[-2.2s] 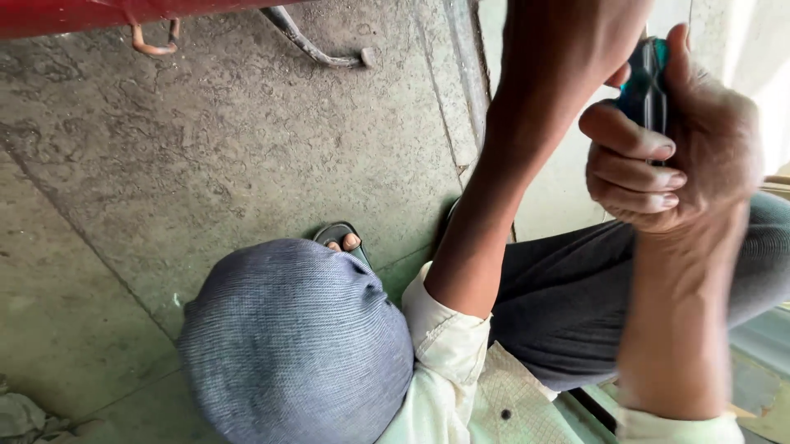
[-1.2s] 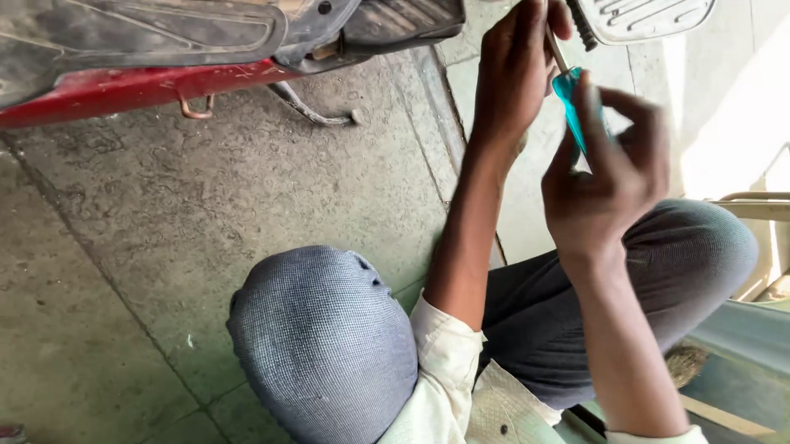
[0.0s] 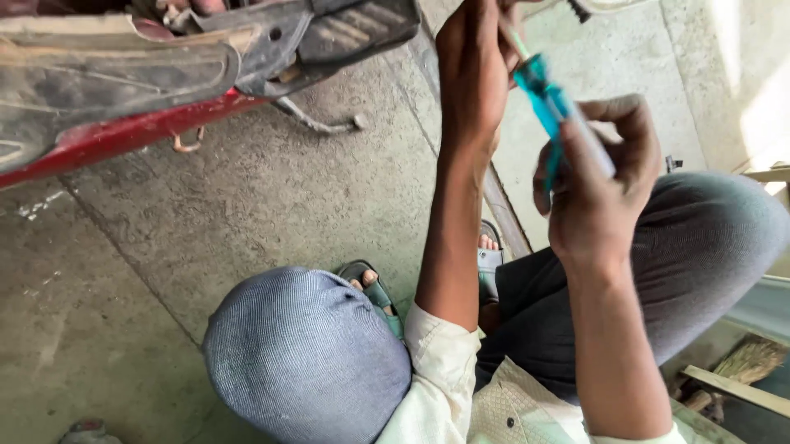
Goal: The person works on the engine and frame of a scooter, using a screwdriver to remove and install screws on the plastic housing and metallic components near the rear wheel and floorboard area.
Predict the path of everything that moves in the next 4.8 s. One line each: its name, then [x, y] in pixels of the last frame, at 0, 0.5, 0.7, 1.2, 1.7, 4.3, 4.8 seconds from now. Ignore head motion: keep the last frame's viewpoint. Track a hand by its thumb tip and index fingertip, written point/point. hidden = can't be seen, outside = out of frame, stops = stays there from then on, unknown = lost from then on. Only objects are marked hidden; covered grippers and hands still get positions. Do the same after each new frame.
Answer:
screwdriver with teal handle: [546, 96] [561, 92] [545, 107] [557, 117] [557, 117] [541, 119] [544, 129]
left hand: outside/[522, 27] outside/[521, 31] outside/[513, 31] [497, 7]/[506, 56] [493, 27]/[491, 59] [483, 41]/[492, 70] unknown
right hand: [567, 122]/[591, 126] [574, 122]/[609, 105] [555, 138]/[581, 122] [544, 136]/[586, 102] [559, 124]/[578, 91] [554, 127]/[552, 96] [562, 121]/[549, 99]

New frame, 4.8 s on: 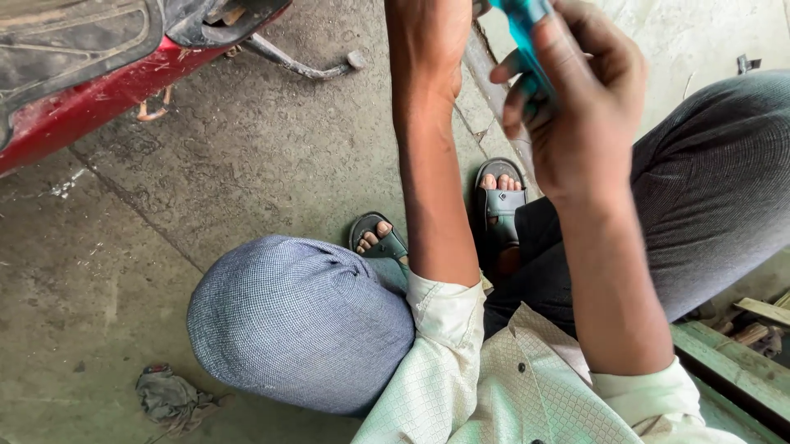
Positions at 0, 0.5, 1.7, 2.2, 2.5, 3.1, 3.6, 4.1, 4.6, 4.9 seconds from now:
screwdriver with teal handle: [527, 37] [525, 35] [542, 26] outside [478, 0] outside outside outside [481, 11] [455, 103]
right hand: [545, 22]/outside [565, 33]/outside [570, 28]/[609, 23] [526, 34]/[566, 25] [514, 41]/[555, 20] [530, 37]/[575, 3] [536, 38]/outside [538, 39]/outside [518, 18]/[545, 11] outside

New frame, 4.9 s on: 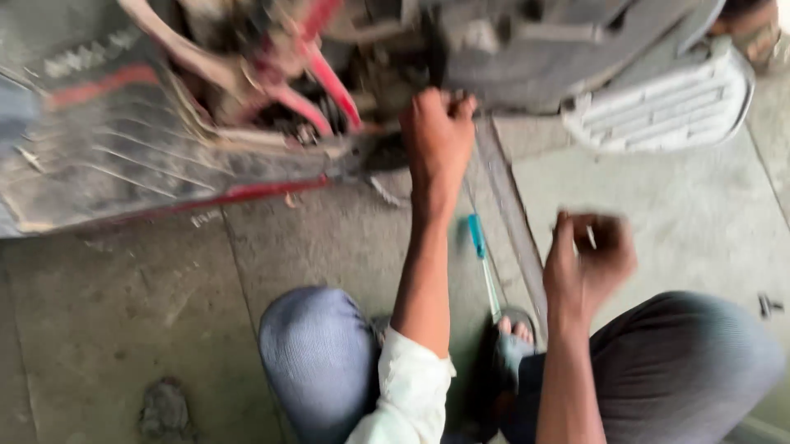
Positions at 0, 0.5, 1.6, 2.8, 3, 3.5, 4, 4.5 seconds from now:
screwdriver with teal handle: [481, 253] [481, 253] [481, 253] [588, 213] [542, 215] [521, 211] stops
left hand: [474, 97]/[456, 111] [463, 100]/[458, 103] [458, 97]/[452, 101] [460, 117]/[456, 97] [475, 127]/[456, 98] [485, 122]/[460, 97] [486, 120]/[457, 97] [467, 107]/[460, 101]
right hand: [568, 211]/[574, 225] [477, 120]/[476, 112] [520, 200]/[531, 193] [607, 260]/[634, 268] [563, 268]/[580, 263] [526, 269]/[547, 268] [524, 261]/[541, 259] [528, 249]/[538, 247]

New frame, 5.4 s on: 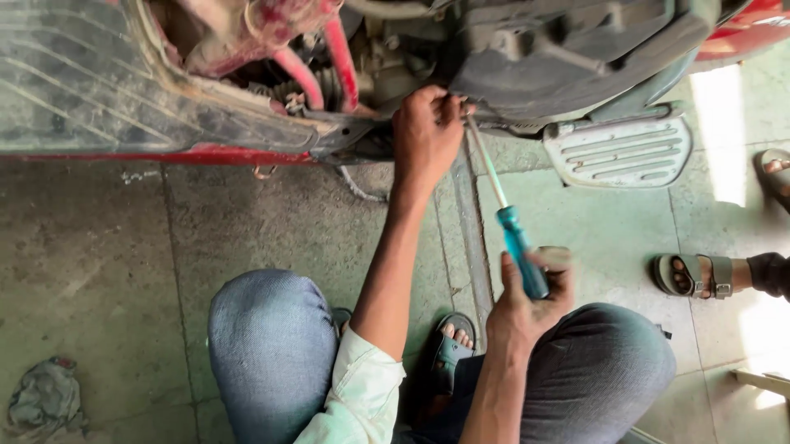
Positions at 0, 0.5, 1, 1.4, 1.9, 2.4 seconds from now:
screwdriver with teal handle: [506, 213] [511, 212] [510, 215] [523, 240] [729, 338] [541, 242]
left hand: [456, 96]/[457, 105] [467, 102]/[459, 108] [463, 99]/[456, 105] [457, 89]/[466, 98] [502, 158]/[508, 143] [534, 162]/[549, 164]
right hand: [508, 252]/[532, 257] [506, 250]/[528, 254] [513, 253]/[533, 243] [550, 276]/[555, 263] [681, 364]/[681, 317] [545, 264]/[542, 234]

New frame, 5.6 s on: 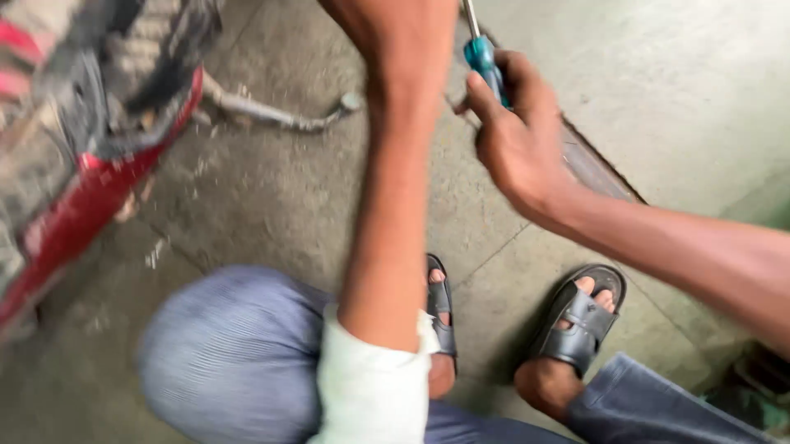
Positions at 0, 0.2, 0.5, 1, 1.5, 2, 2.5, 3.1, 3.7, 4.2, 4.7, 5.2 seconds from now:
screwdriver with teal handle: [480, 55] [465, 69] [465, 73] [473, 58] [447, 170] outside outside outside outside outside outside outside
right hand: [476, 79]/[478, 70] [462, 92]/[458, 93] [466, 104]/[456, 96] [478, 95]/[467, 78] [472, 222]/[465, 178] outside outside outside outside outside outside outside

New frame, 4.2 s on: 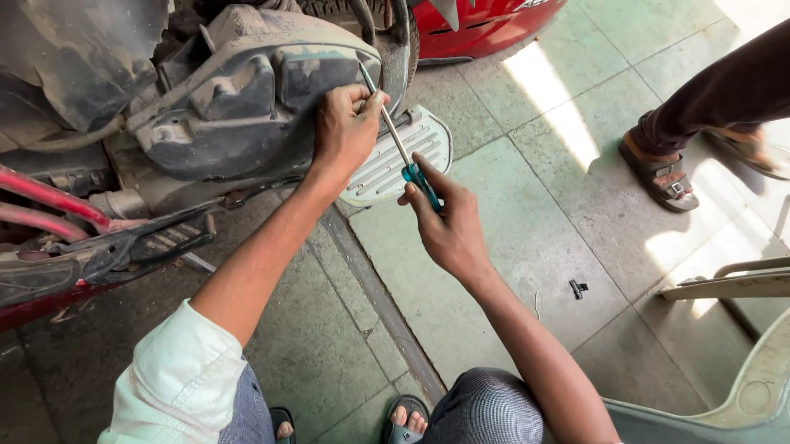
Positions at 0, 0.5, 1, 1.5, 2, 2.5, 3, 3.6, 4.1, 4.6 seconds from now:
screwdriver with teal handle: [407, 165] [406, 165] [408, 163] [409, 162] [389, 152] [391, 138] [397, 174] [408, 164] [410, 165] [411, 155]
left hand: [382, 92]/[381, 111] [379, 96]/[384, 107] [381, 96]/[382, 115] [376, 94]/[384, 108] [359, 81]/[369, 110] [361, 70]/[381, 83] [349, 96]/[372, 118] [360, 91]/[388, 119] [365, 97]/[389, 109] [365, 84]/[392, 97]
right hand: [410, 185]/[414, 151] [408, 186]/[409, 157] [411, 183]/[409, 156] [423, 169]/[404, 161] [396, 160]/[388, 174] [380, 156]/[404, 183] [389, 190]/[403, 180] [418, 206]/[420, 178] [437, 183]/[441, 178] [417, 195]/[438, 180]

